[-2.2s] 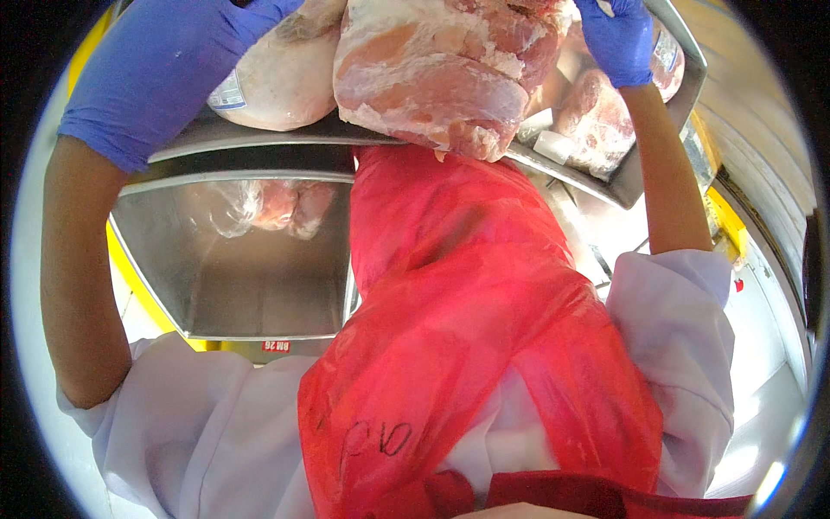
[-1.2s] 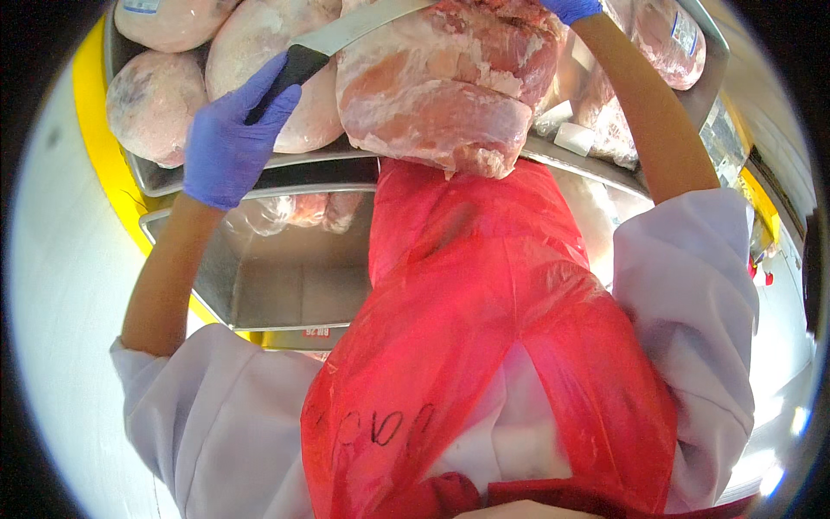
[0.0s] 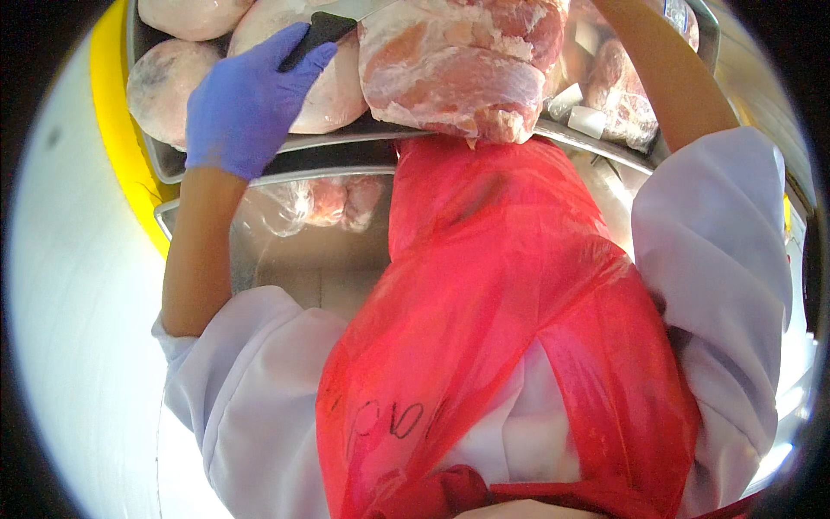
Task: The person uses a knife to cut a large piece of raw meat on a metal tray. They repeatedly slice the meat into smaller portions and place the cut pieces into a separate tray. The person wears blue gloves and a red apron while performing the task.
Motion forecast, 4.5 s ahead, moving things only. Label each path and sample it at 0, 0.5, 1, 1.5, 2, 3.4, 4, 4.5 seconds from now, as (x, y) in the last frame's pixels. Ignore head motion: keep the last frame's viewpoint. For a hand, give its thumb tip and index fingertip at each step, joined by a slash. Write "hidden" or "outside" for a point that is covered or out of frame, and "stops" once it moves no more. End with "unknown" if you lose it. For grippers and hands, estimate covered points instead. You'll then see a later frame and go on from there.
black-handled butcher knife: (348, 16) (348, 24) outside (432, 40) (443, 61) (337, 85) (354, 93) (331, 58)
left hand: (322, 56)/(302, 32) (318, 70)/(286, 51) (316, 44)/(322, 13) (447, 84)/(402, 98) (466, 93)/(428, 94) (347, 136)/(313, 132) (361, 141)/(329, 134) (319, 90)/(287, 73)

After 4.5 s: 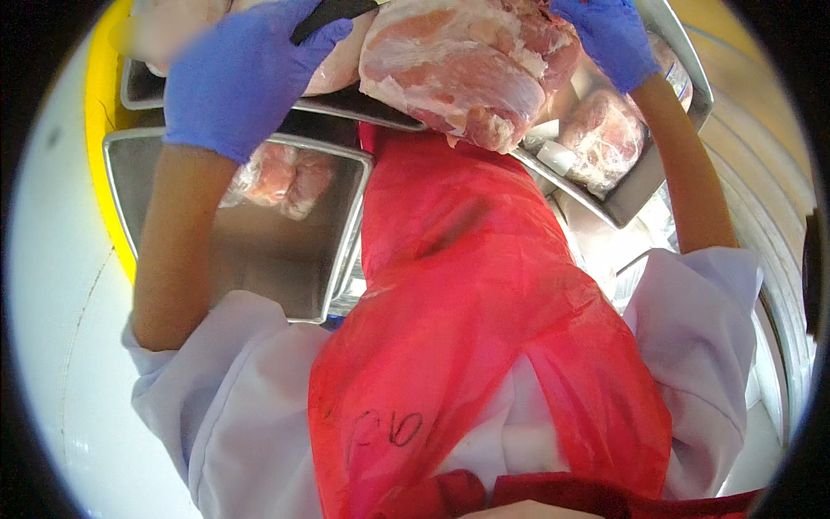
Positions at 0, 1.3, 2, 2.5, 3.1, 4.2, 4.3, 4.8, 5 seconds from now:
black-handled butcher knife: (357, 6) outside outside outside (326, 13) outside outside (369, 1) (358, 3)
left hand: (332, 31)/(303, 9) outside (329, 24)/(319, 1) outside (282, 53)/(265, 45) (314, 9)/outside outside (361, 21)/(337, 2) (359, 3)/outside
right hand: (562, 13)/(557, 7) outside outside (582, 13)/outside outside (526, 2)/(529, 0) stops

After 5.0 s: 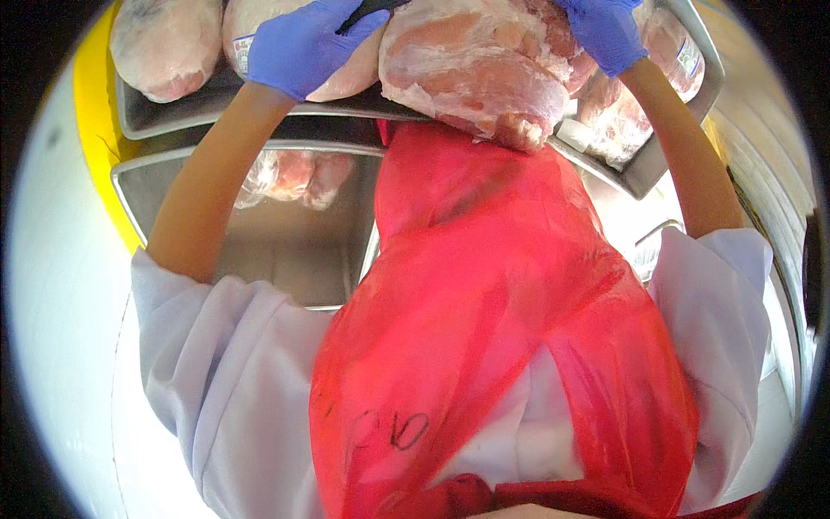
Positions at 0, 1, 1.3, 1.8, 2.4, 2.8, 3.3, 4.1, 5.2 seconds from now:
black-handled butcher knife: (376, 6) hidden hidden hidden hidden outside outside (338, 1) outside
left hand: (378, 8)/outside outside outside outside outside outside (264, 21)/(235, 29) (292, 26)/(265, 32) (307, 27)/(281, 33)
right hand: outside (559, 3)/outside (610, 18)/(608, 5) (574, 33)/(581, 5) (563, 16)/outside (552, 10)/outside outside outside (597, 158)/(583, 135)

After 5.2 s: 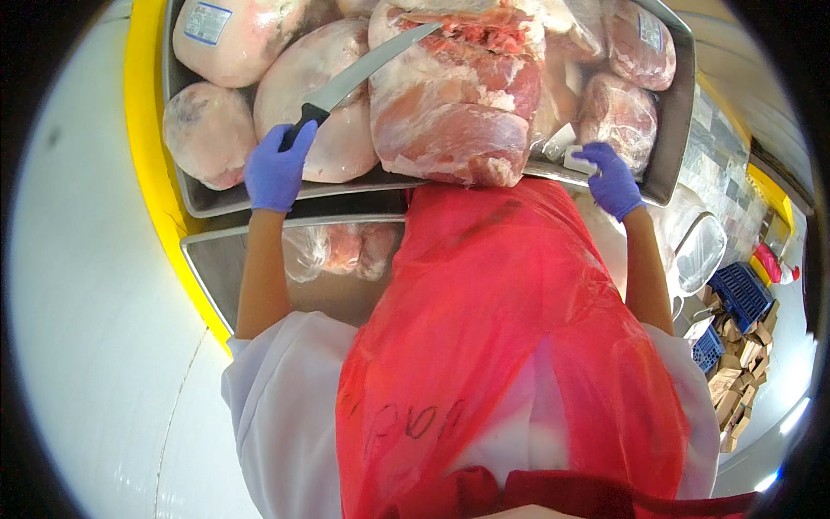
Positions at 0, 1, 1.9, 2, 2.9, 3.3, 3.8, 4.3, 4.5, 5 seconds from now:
black-handled butcher knife: (341, 87) (327, 117) hidden hidden (397, 66) (413, 95) (429, 113) (375, 80) (362, 83) (367, 81)
left hand: (310, 128)/(296, 134) (301, 163)/(278, 160) (340, 56)/(302, 49) (344, 39)/(301, 33) (392, 98)/(348, 95) (422, 138)/(383, 128) (448, 158)/(405, 156) (364, 120)/(336, 100) (344, 126)/(325, 103) (354, 118)/(341, 91)
right hand: (596, 173)/(575, 155) (465, 33)/(453, 26) outside outside outside outside outside outside outside outside

